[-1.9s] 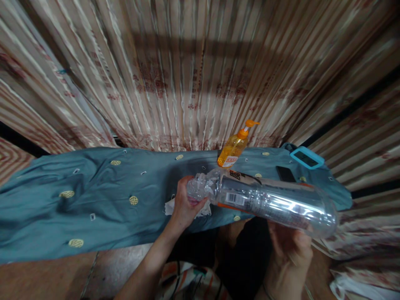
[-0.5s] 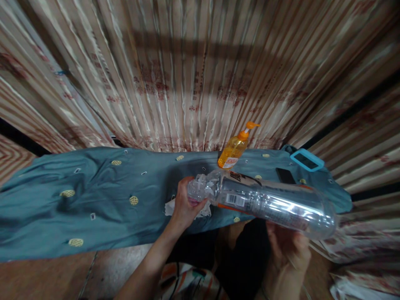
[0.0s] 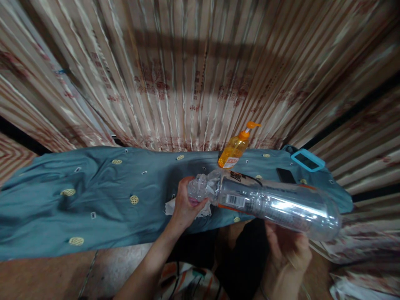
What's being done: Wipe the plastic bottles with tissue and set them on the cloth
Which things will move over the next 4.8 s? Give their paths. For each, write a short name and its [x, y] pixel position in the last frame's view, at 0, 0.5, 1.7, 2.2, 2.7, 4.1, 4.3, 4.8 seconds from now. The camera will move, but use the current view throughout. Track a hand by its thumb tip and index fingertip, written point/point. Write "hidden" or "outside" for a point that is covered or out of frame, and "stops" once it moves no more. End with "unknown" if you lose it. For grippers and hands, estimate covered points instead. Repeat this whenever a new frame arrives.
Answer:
right hand: [293, 226]/[297, 210] [296, 227]/[296, 207] [299, 231]/[296, 206] [302, 229]/[297, 203] [294, 230]/[291, 203] [293, 228]/[292, 206] [293, 229]/[289, 210] [294, 226]/[292, 204]

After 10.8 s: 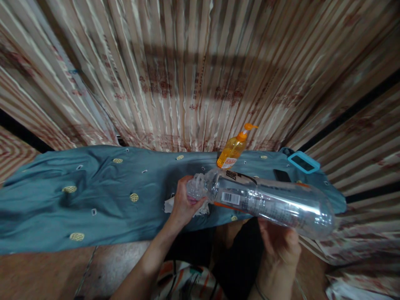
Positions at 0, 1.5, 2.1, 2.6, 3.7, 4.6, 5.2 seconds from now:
left hand: [203, 197]/[193, 179] [204, 197]/[193, 179] [203, 197]/[193, 179] [203, 197]/[192, 179] [203, 198]/[187, 174] [203, 197]/[190, 176] [204, 198]/[185, 173]
right hand: [284, 222]/[287, 200] [284, 222]/[286, 199] [286, 221]/[286, 205] [285, 222]/[288, 207] [287, 224]/[288, 209] stops

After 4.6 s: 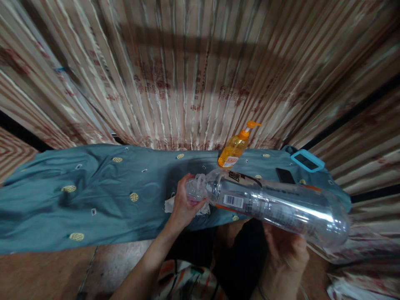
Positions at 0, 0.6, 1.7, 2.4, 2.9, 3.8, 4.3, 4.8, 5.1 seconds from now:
right hand: [293, 228]/[293, 216] [291, 226]/[292, 214] [293, 226]/[293, 215] [294, 229]/[293, 216] [293, 231]/[295, 216] [292, 228]/[292, 213] [296, 230]/[296, 206] [293, 228]/[294, 210] [295, 228]/[295, 205]

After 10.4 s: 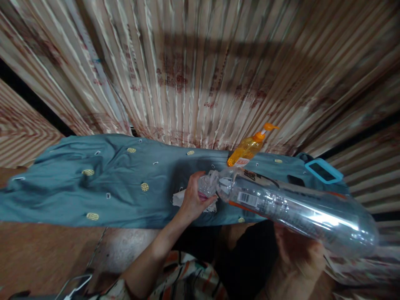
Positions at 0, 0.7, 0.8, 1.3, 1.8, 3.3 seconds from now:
right hand: [307, 233]/[310, 212] [310, 233]/[313, 206] [310, 234]/[316, 206] [309, 231]/[318, 200] [307, 231]/[337, 194] [308, 232]/[331, 191]

